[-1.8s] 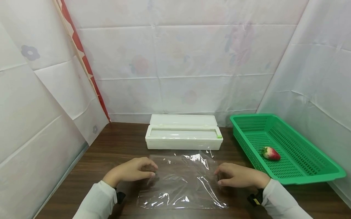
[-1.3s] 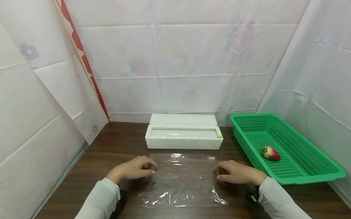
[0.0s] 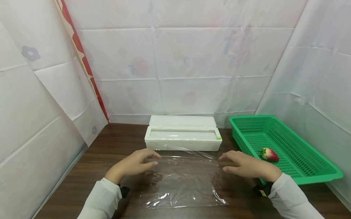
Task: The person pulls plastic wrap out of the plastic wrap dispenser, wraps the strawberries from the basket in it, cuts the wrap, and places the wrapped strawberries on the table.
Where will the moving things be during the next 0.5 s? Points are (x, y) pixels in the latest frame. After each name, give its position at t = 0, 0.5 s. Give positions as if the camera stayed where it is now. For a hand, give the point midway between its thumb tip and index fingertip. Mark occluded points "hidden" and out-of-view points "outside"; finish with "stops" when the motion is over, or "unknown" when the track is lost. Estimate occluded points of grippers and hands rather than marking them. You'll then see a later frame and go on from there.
right hand: (216, 165) (232, 152)

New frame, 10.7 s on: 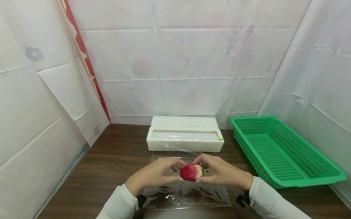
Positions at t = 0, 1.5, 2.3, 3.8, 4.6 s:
red strawberry: (191, 172) (187, 187) (187, 189) (186, 190) (186, 192)
left hand: (180, 174) (178, 189) (178, 192) stops
right hand: (190, 175) (186, 188) (186, 191) stops

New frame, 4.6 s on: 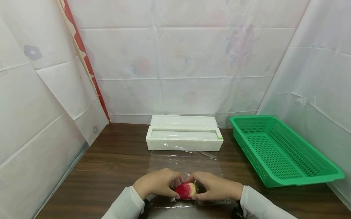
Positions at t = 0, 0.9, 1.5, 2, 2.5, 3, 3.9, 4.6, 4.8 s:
red strawberry: (185, 191) (185, 192) (185, 192) (185, 192) (185, 192) (185, 192) (186, 190) (185, 186) (184, 184)
clear plastic wrap sheet: (185, 178) (185, 178) (185, 178) (185, 178) (185, 178) (185, 177) (185, 175) (184, 172) (185, 170)
left hand: (176, 193) (165, 191) (163, 209) (164, 205) (165, 206) (163, 201) (167, 191) (167, 185) (166, 182)
right hand: (184, 191) (198, 192) (205, 205) (204, 205) (204, 204) (202, 199) (195, 188) (196, 184) (195, 181)

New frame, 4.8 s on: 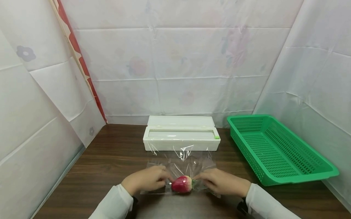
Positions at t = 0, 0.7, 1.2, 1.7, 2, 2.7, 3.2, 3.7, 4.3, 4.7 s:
red strawberry: (182, 184) (182, 179) (182, 179) (182, 178) (182, 179) (183, 178) (183, 179) (184, 177) (183, 173) (183, 171)
clear plastic wrap sheet: (182, 170) (182, 168) (183, 168) (184, 167) (184, 166) (184, 166) (184, 165) (184, 165) (183, 164) (184, 161)
left hand: (164, 183) (165, 175) (168, 176) (175, 181) (175, 181) (175, 179) (175, 180) (177, 176) (172, 173) (171, 172)
right hand: (193, 181) (192, 176) (191, 176) (191, 176) (192, 177) (184, 179) (183, 180) (184, 180) (182, 175) (182, 172)

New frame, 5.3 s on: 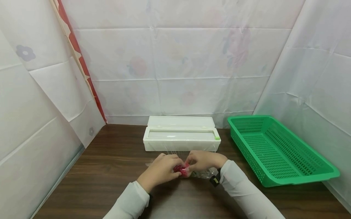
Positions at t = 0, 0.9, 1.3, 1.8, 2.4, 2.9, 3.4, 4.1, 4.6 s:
red strawberry: (183, 170) (185, 168) (183, 166) (183, 164) (182, 161) (181, 160) stops
left hand: (178, 171) (179, 167) (177, 164) (177, 161) (175, 161) (174, 160) stops
right hand: (182, 171) (184, 167) (182, 162) (179, 166) (178, 162) (179, 160) (178, 159) stops

